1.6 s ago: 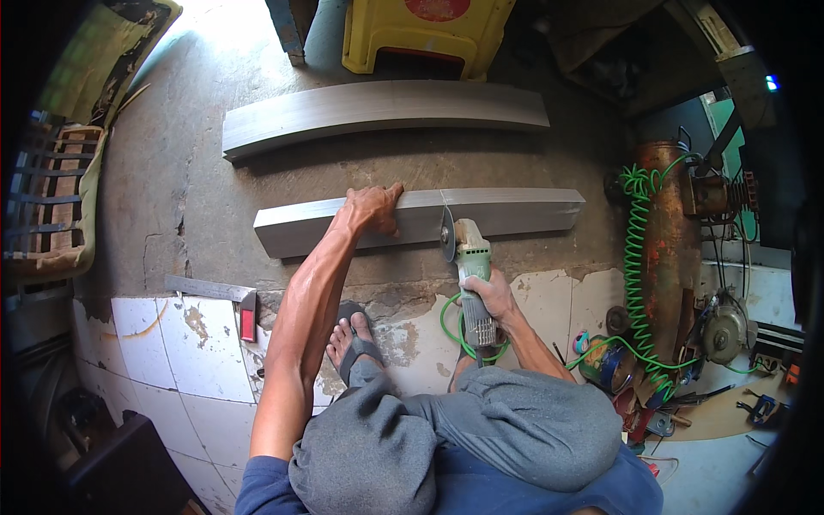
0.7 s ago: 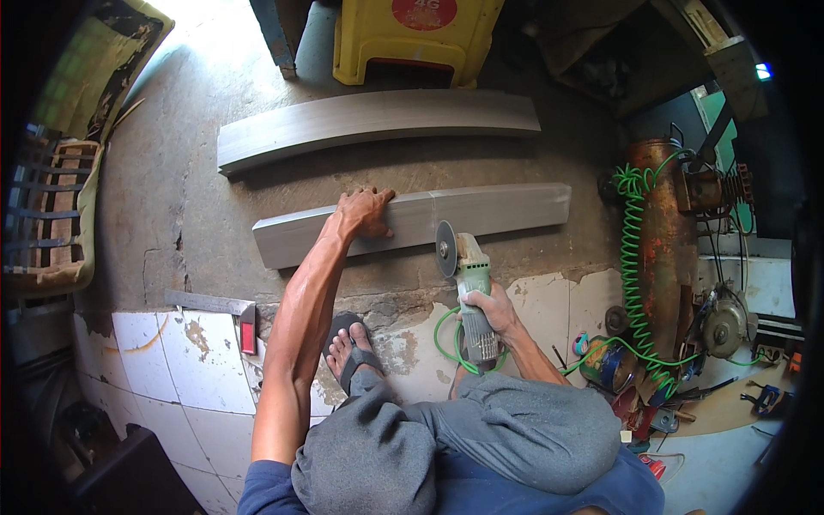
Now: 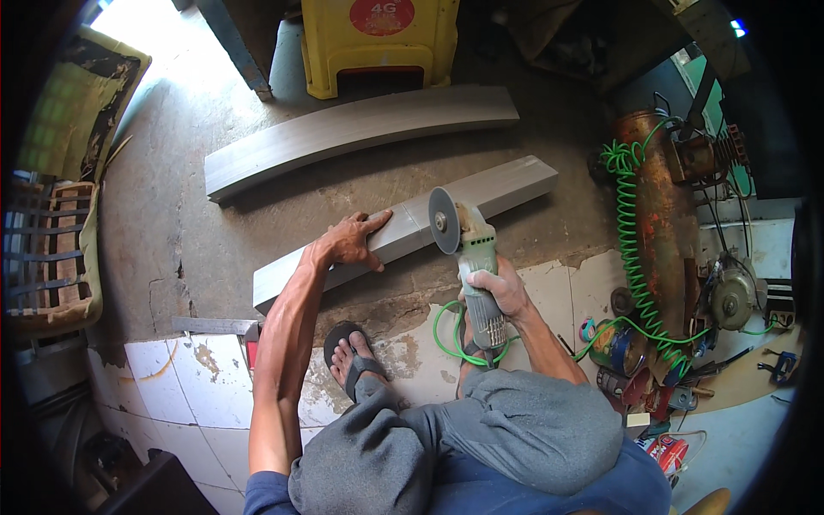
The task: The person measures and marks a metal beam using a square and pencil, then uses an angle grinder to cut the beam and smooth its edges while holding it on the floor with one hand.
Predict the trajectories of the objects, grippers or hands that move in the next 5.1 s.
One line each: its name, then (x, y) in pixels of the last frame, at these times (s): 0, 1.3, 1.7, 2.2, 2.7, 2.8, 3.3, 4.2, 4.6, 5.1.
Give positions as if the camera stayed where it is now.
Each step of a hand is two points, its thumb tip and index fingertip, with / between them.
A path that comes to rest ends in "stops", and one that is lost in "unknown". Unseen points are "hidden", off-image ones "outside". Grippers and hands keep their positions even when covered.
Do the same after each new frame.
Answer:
green angle grinder: (478, 261) (457, 259) (458, 260) (460, 264) (460, 266) (459, 269) (495, 264) (522, 264) (496, 269) (474, 279)
grey hollow metal beam: (402, 229) (393, 237) (392, 238) (390, 238) (390, 238) (390, 237) (389, 237) (319, 224) (329, 232) (318, 224)
left hand: (378, 269)/(386, 209) (364, 275)/(385, 219) (366, 275)/(384, 218) (367, 273)/(383, 218) (368, 273)/(384, 218) (367, 272)/(385, 217) (358, 277)/(381, 221) (343, 257)/(377, 189) (361, 253)/(401, 202) (355, 229)/(405, 194)
right hand: (471, 274)/(466, 261) (452, 271)/(449, 262) (454, 275)/(449, 256) (456, 279)/(451, 260) (455, 284)/(452, 267) (454, 286)/(451, 268) (495, 282)/(479, 267) (523, 275)/(508, 260) (489, 285)/(487, 267) (467, 294)/(467, 277)

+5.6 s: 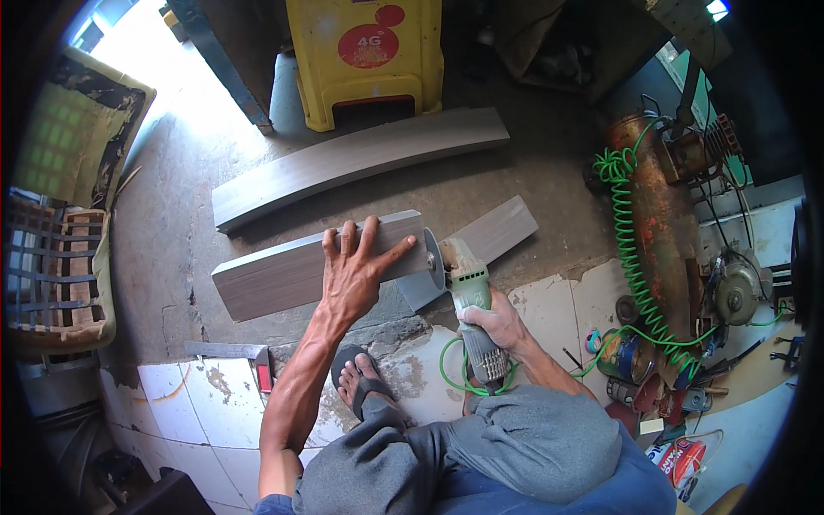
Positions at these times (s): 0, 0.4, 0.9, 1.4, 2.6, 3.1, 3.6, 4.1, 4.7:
grey hollow metal beam: (322, 265) (327, 269) (328, 271) (341, 275) (347, 294) (347, 294) (347, 295) (344, 295) (352, 302)
left hand: (366, 265)/(410, 238) (374, 271)/(416, 246) (372, 274)/(416, 256) (374, 298)/(397, 241) (347, 325)/(373, 251) (349, 325)/(371, 252) (348, 325)/(374, 254) (340, 325)/(364, 251) (364, 266)/(364, 279)
right hand: (462, 309)/(461, 294) (464, 306)/(464, 291) (466, 305)/(463, 289) (472, 302)/(472, 281) (458, 314)/(470, 269) (459, 314)/(471, 268) (459, 315)/(470, 268) (465, 307)/(476, 263) (479, 311)/(482, 285)

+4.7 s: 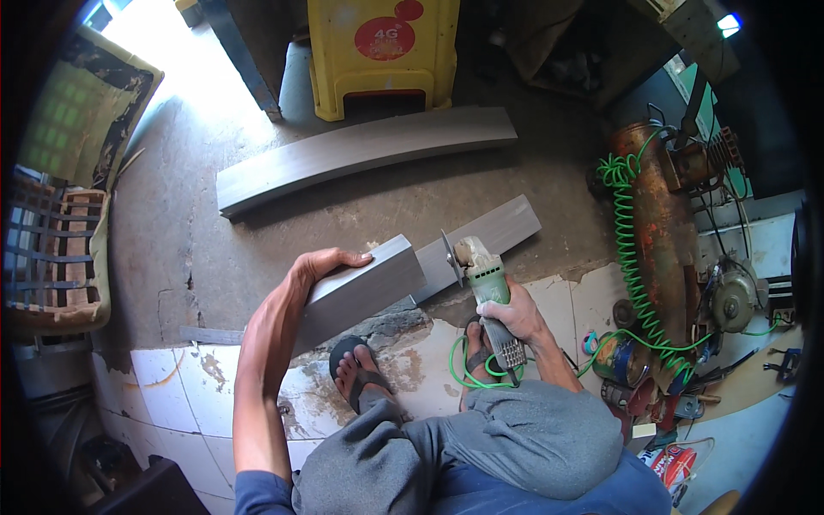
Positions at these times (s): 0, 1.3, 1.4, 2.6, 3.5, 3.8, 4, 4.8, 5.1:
green angle grinder: (488, 288) (472, 296) (471, 295) (476, 283) (466, 290) (466, 286) (467, 283) (493, 283) (492, 287)
grey hollow metal beam: (354, 292) (333, 268) (334, 268) (341, 274) (346, 275) (346, 275) (346, 274) (332, 282) (338, 277)
left hand: (369, 256)/(366, 270) (376, 279)/(391, 211) (376, 278)/(392, 210) (385, 278)/(416, 230) (372, 296)/(376, 216) (373, 297)/(379, 218) (373, 297)/(381, 218) (275, 252)/(286, 264) (320, 271)/(279, 261)
right hand: (481, 305)/(485, 280) (464, 313)/(465, 296) (464, 312)/(465, 296) (467, 294)/(466, 287) (458, 309)/(468, 275) (458, 307)/(472, 268) (460, 302)/(476, 263) (484, 294)/(492, 278) (483, 299)/(489, 282)

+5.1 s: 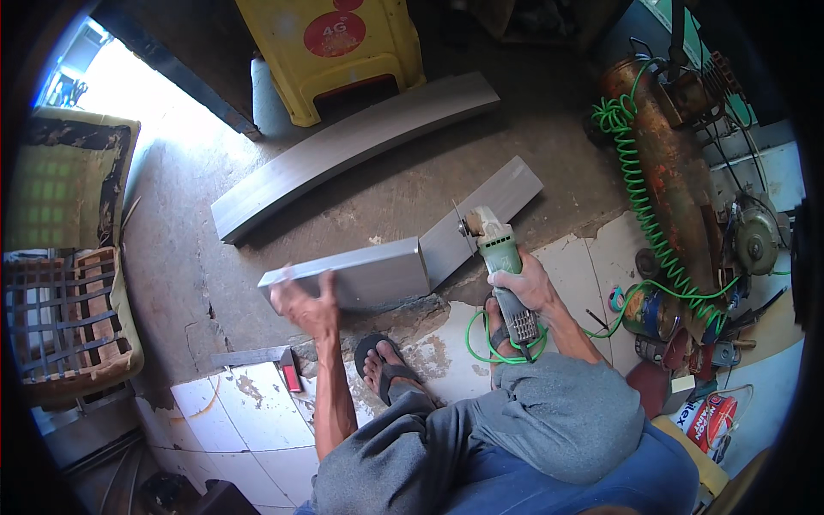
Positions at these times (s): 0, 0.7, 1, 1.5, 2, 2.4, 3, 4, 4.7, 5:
green angle grinder: (501, 261) (487, 271) (480, 273) (475, 273) (477, 272) (476, 266) (477, 263) (489, 263) (484, 270) (478, 270)
grey hollow metal beam: (348, 278) (329, 264) (332, 256) (332, 254) (331, 255) (333, 255) (337, 259) (354, 266) (341, 260) (347, 267)
left hand: (329, 276)/(288, 275) (376, 258)/(388, 201) (374, 256)/(386, 199) (373, 255)/(387, 200) (374, 254)/(390, 200) (372, 249)/(398, 207) (377, 255)/(406, 221) (380, 258)/(359, 219) (350, 263)/(361, 231) (350, 278)/(361, 240)
right hand: (493, 275)/(498, 256) (479, 284)/(481, 273) (472, 286)/(473, 277) (467, 289)/(470, 281) (468, 288)/(470, 281) (467, 283)/(469, 272) (469, 277)/(469, 264) (481, 274)/(481, 268) (477, 285)/(478, 278) (470, 285)/(473, 282)

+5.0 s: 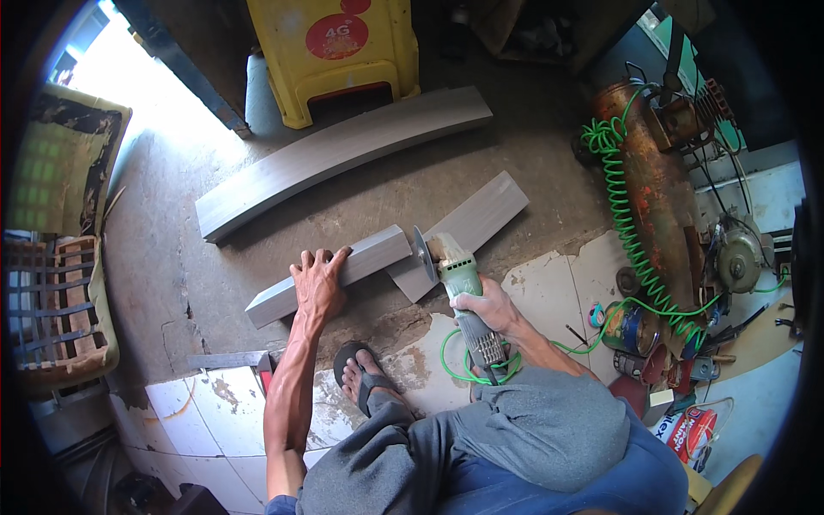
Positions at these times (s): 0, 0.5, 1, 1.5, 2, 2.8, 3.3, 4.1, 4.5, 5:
left hand: (332, 285)/(345, 247) (331, 284)/(346, 248) (333, 286)/(348, 252) (335, 289)/(350, 254) (361, 297)/(353, 264) (344, 285)/(360, 235) (348, 286)/(366, 238) (357, 293)/(378, 250) (356, 294)/(376, 255) (345, 283)/(371, 255)

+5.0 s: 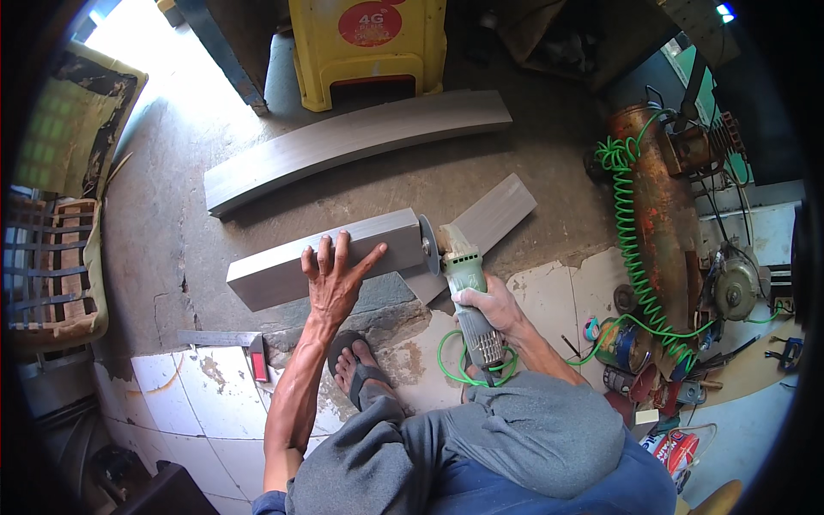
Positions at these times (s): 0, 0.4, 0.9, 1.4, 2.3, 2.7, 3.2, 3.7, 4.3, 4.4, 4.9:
green angle grinder: (466, 278) (474, 277) (471, 280) (471, 282) (461, 283) (462, 281) (478, 279) (515, 270) (532, 268) (523, 270) (497, 276)
grey hollow metal beam: (327, 260) (332, 264) (338, 280) (340, 288) (329, 262) (331, 265) (298, 265) (262, 240) stops
short grey metal beam piece: (470, 236) (470, 236) (470, 236) (470, 236) (470, 236) (470, 236) (470, 236) (468, 237) (309, 235) (295, 233) (303, 248)
left hand: (349, 271)/(379, 245) (363, 278)/(356, 222) (360, 293)/(343, 245) (361, 297)/(342, 244) (340, 260)/(355, 229) (347, 263)/(362, 235) (305, 256)/(313, 227) (456, 283)/(454, 231) (362, 264)/(320, 260) (362, 254)/(326, 240) (321, 252)/(311, 211)
right hand: (458, 293)/(458, 282) (466, 290)/(466, 282) (463, 294)/(461, 284) (462, 296)/(461, 285) (453, 300)/(453, 287) (454, 297)/(455, 283) (470, 294)/(470, 284) (508, 277)/(505, 270) (530, 272)/(522, 270) (521, 274)/(514, 270) (490, 285)/(487, 278)

